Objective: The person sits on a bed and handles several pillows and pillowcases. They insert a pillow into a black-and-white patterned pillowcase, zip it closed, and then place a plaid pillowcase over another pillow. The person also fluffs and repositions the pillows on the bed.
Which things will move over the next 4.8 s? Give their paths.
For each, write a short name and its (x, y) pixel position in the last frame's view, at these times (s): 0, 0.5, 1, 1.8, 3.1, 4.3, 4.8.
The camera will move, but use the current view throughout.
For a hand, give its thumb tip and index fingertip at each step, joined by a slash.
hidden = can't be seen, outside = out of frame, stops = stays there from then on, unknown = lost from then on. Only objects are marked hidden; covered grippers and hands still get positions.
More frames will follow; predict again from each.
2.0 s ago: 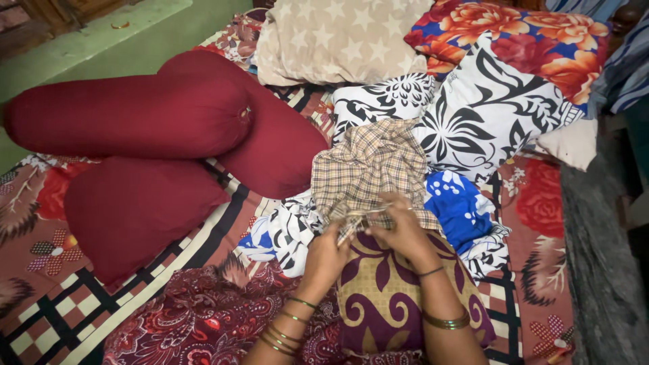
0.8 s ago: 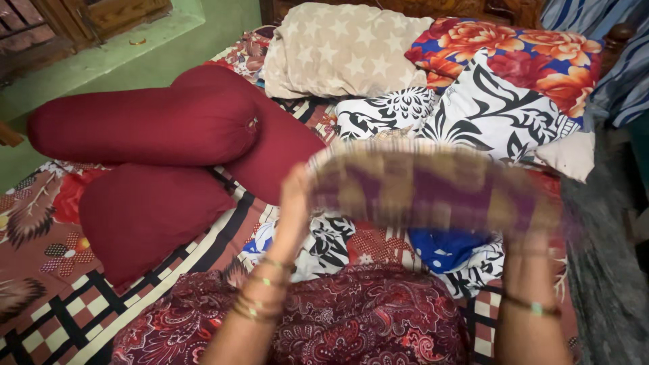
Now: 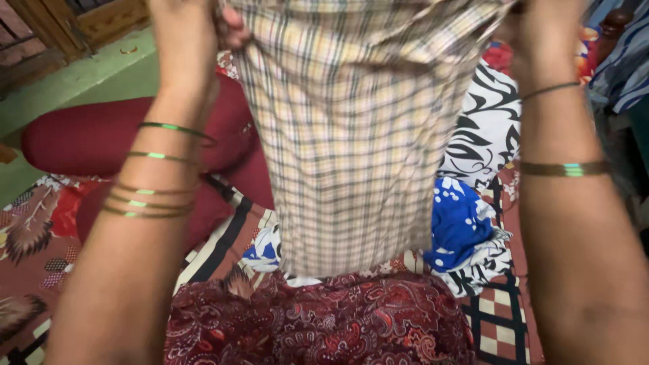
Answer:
beige plaid pillowcase: (355, 137) (406, 168) (358, 75) (262, 233) (262, 244) (239, 280) (252, 269)
purple and gold patterned pillow: (413, 175) (396, 154) (297, 196) (190, 241) (207, 240) hidden hidden
left hand: outside (232, 89)/(233, 59) unknown

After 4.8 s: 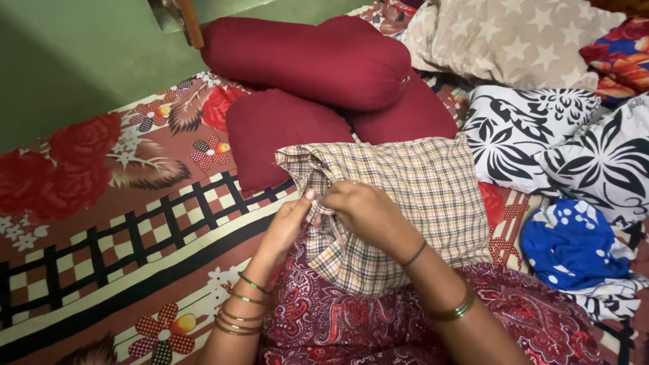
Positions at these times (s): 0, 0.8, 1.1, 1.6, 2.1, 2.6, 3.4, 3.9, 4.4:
beige plaid pillowcase: (396, 208) (387, 203) (397, 201) (389, 204) (383, 202) (390, 202) (394, 209) stops
left hand: (309, 193)/(323, 215) (272, 198)/(278, 198) (313, 195)/(319, 198) (280, 194)/(289, 197) (294, 182)/(302, 177) (305, 191)/(308, 190) (309, 228)/(312, 218) (312, 219)/(319, 209) (300, 211)/(302, 205)
right hand: (331, 207)/(324, 204) (356, 215)/(341, 215) (330, 189)/(324, 179) (308, 225)/(299, 215) (305, 219)/(303, 224) (301, 235)/(308, 234) (315, 218)/(313, 217) (320, 207)/(326, 204) (323, 215)/(324, 215)

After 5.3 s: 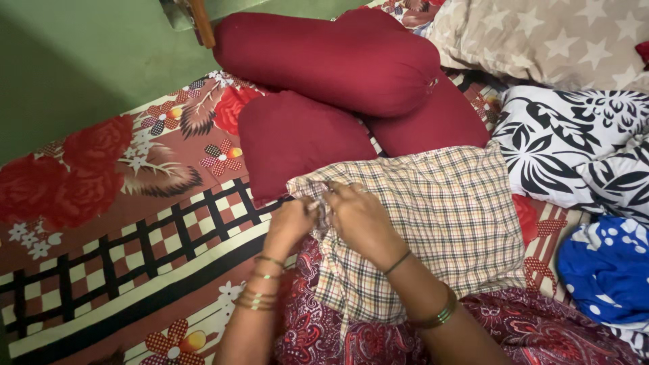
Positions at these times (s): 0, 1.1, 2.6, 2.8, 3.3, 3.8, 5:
left hand: (314, 207)/(312, 205) (264, 187)/(283, 189) (309, 182)/(323, 178) (304, 182)/(307, 174) (280, 194)/(275, 190) (304, 205)/(316, 204) (316, 203)/(313, 181)
right hand: (335, 214)/(330, 195) (336, 175)/(335, 167) (333, 194)/(321, 190) (332, 200)/(313, 196) (376, 201)/(359, 203) (310, 197)/(292, 187) (320, 201)/(317, 200)

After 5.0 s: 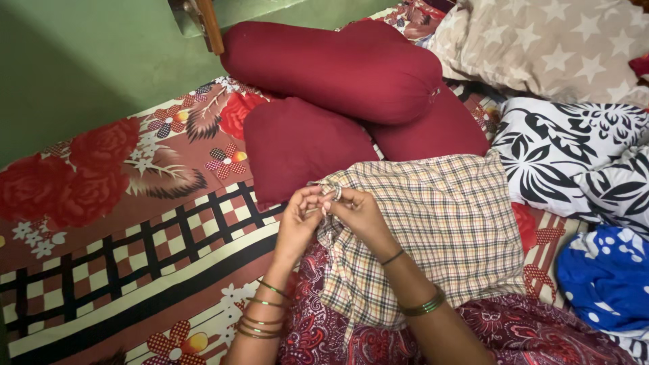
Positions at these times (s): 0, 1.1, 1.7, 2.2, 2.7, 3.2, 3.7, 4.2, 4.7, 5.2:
beige plaid pillowcase: (421, 233) (426, 232) (426, 231) (425, 230) (424, 231) (420, 236) (442, 242) (448, 228) (570, 135) (619, 164)
left hand: (323, 207)/(320, 186) (321, 204)/(328, 198) (326, 200)/(330, 199) (309, 196)/(316, 191) (304, 190)/(308, 186) (303, 188)/(297, 181) (363, 208)/(351, 193) (388, 201)/(387, 190) (410, 112)/(415, 107) (467, 98)/(478, 106)
right hand: (327, 205)/(324, 204) (341, 203)/(330, 194) (338, 196)/(343, 194) (332, 215)/(336, 210) (338, 239)/(337, 240) (341, 239)/(351, 204) (415, 237)/(424, 210) (504, 239)/(505, 242) (589, 256)/(548, 226) (623, 267)/(609, 244)

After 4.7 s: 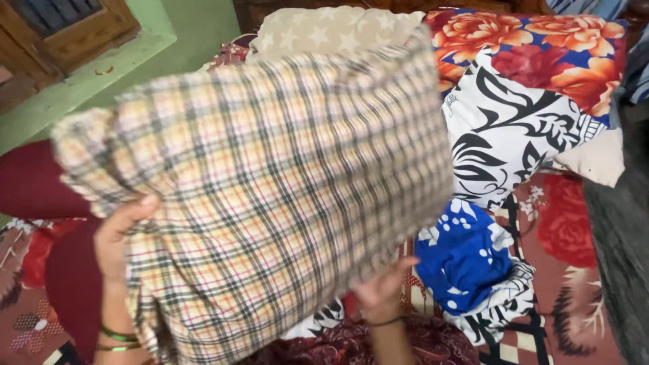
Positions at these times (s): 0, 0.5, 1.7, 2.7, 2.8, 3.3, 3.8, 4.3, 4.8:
beige plaid pillowcase: (274, 193) (345, 191) (300, 44) (311, 24) (313, 24) (307, 32) (303, 25) stops
beige star-print pillow: (335, 32) (335, 32) (335, 32) (300, 54) (302, 58) (312, 98) (322, 106) (326, 80) (314, 68)
left hand: (150, 213)/(157, 205) (229, 161)/(255, 158) (296, 159)/(283, 142) (294, 160)/(281, 144) (293, 160)/(281, 144) (295, 159)/(282, 142) (292, 161)/(279, 145) (290, 165)/(278, 151) (293, 160)/(276, 142)
right hand: (406, 253)/(374, 235) (430, 252)/(418, 232) (339, 67)/(336, 64) (325, 52)/(330, 20) (325, 52)/(330, 22) (313, 78)/(317, 40) (288, 101)/(268, 95) (283, 79)/(276, 58) (305, 139)/(307, 119)

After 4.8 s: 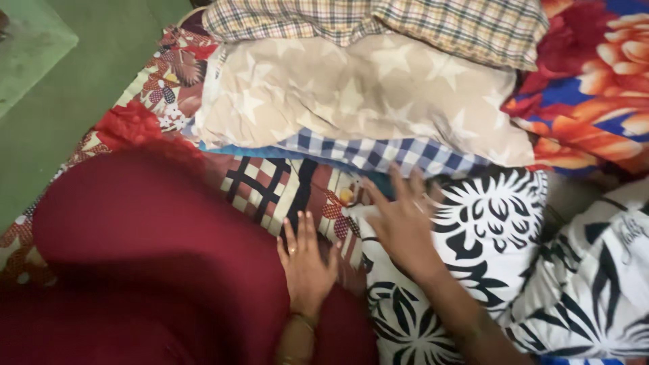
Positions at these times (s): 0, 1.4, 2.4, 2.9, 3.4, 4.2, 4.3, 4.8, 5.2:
blue, black and white pillowcase: (578, 361) outside outside hidden hidden outside outside outside outside
left hand: (338, 242)/(306, 212) outside/(342, 343) outside outside outside outside outside outside outside
right hand: (360, 213)/(362, 180) outside outside unknown

